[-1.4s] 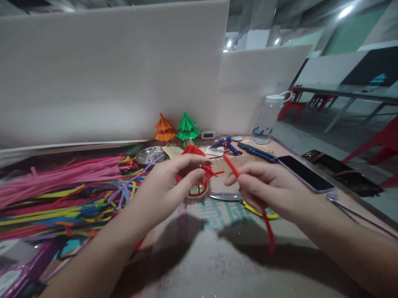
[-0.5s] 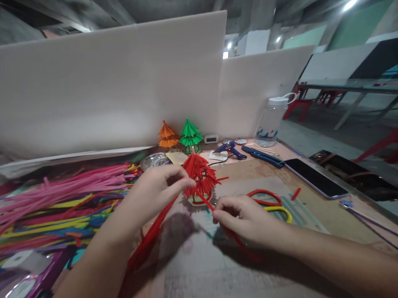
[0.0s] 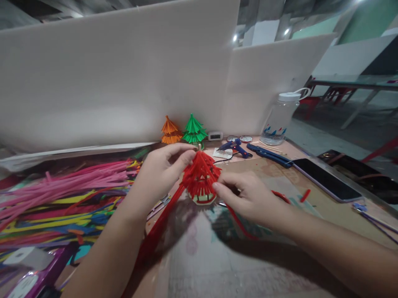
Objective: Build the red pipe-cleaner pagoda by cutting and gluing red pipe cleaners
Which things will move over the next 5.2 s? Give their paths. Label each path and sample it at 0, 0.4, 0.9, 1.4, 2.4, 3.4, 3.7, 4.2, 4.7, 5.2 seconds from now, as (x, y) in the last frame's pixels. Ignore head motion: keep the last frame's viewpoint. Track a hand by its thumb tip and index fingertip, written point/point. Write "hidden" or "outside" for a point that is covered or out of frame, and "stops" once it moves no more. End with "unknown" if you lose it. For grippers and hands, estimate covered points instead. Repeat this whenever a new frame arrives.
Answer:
long red pipe cleaner: (230, 210) (260, 168) (258, 176) (256, 171) stops
short red pipe-cleaner piece: (228, 178) (228, 178) (228, 178) (223, 178) (207, 182) (206, 177) stops
left hand: (196, 152)/(198, 152) (194, 153)/(193, 147) (200, 155)/(201, 158) (193, 150)/(194, 155) (200, 165)/(199, 156) (201, 167)/(202, 158) (201, 168)/(201, 159) (199, 165)/(201, 159) (202, 166)/(202, 158) (200, 163)/(201, 159)
right hand: (213, 184)/(228, 199) (242, 151)/(255, 171) (238, 162)/(244, 169) (232, 174)/(231, 178) (207, 187)/(210, 196) (202, 182)/(208, 189) stops

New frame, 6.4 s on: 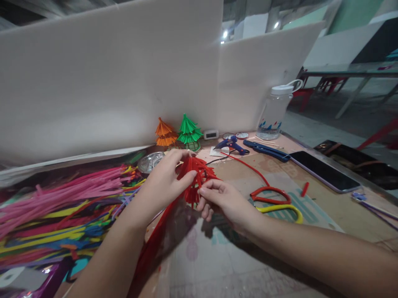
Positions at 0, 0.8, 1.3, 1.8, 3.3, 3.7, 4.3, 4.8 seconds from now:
short red pipe-cleaner piece: (200, 181) (200, 180) (200, 181) (200, 181) (199, 180) (199, 179) (200, 180) (229, 168)
left hand: (193, 170)/(195, 159) (194, 167)/(194, 160) (195, 167)/(195, 159) (192, 165)/(193, 158) (193, 167)/(194, 159) (192, 166)/(194, 160) (193, 166)/(195, 159) (191, 159)/(194, 159)
right hand: (197, 187)/(202, 194) (198, 187)/(200, 191) (197, 187)/(202, 192) (198, 189)/(202, 193) (196, 185)/(202, 192) (196, 184)/(202, 191) (196, 183)/(201, 189) (232, 176)/(237, 179)

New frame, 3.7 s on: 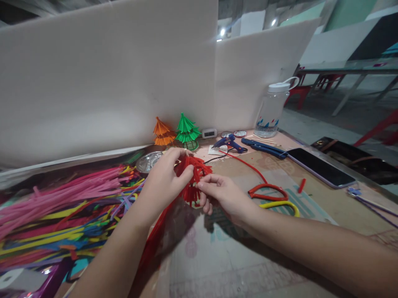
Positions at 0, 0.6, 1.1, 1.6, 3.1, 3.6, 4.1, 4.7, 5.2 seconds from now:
short red pipe-cleaner piece: (197, 177) (197, 179) (226, 166) (220, 184) stops
blue hot glue gun: (229, 142) (229, 142) (229, 142) (228, 143) (221, 172) (222, 174) stops
left hand: (189, 165)/(191, 159) (191, 164)/(192, 158) (189, 157)/(191, 158) (187, 157)/(188, 157) (180, 153)/(180, 157) stops
right hand: (194, 182)/(200, 189) (193, 182)/(199, 187) (230, 174)/(235, 176) (230, 152)/(229, 146) (215, 189)/(225, 177) (218, 189)/(219, 173) (218, 191)/(219, 176) (220, 191)/(219, 177) (219, 189)/(221, 179)

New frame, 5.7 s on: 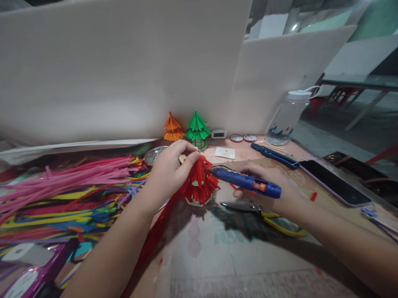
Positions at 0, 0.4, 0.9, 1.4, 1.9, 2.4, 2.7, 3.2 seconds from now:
blue hot glue gun: (245, 180) (249, 180) (253, 180) (257, 180) (261, 181) (265, 182) hidden (252, 183)

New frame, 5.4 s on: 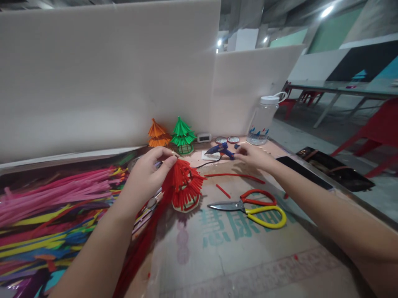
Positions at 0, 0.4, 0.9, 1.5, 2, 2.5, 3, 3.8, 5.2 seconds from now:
short red pipe-cleaner piece: (223, 191) (220, 189) (194, 164) (189, 182) stops
left hand: (175, 157)/(175, 160) (177, 157)/(176, 161) (177, 157)/(179, 160) (178, 157)/(179, 160) (183, 162)/(182, 160) (185, 169)/(184, 161) (185, 170)/(185, 160) (186, 170)/(185, 160) (183, 165)/(185, 160)
right hand: (232, 157)/(235, 157) (228, 189)/(232, 193) (210, 169)/(210, 165) (198, 185)/(204, 194) (195, 186)/(200, 195) (194, 186)/(197, 192) (195, 188)/(197, 193) (194, 185)/(196, 192) (191, 187)/(194, 190)

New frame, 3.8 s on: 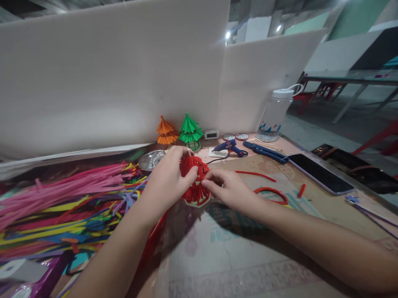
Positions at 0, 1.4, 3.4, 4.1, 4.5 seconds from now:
red pipe-cleaner pagoda: (197, 181) (197, 181) (200, 174) (199, 170) (204, 174)
scissors with red and yellow handles: (267, 196) (267, 196) (263, 207) (256, 186) (255, 187)
left hand: (194, 166)/(193, 157) (191, 161)/(193, 157) (200, 195)/(199, 184) (187, 191)/(188, 176) (193, 192)/(193, 180)
right hand: (202, 181)/(204, 188) (199, 183)/(202, 186) (267, 203)/(258, 202) (248, 195)/(238, 189) unknown

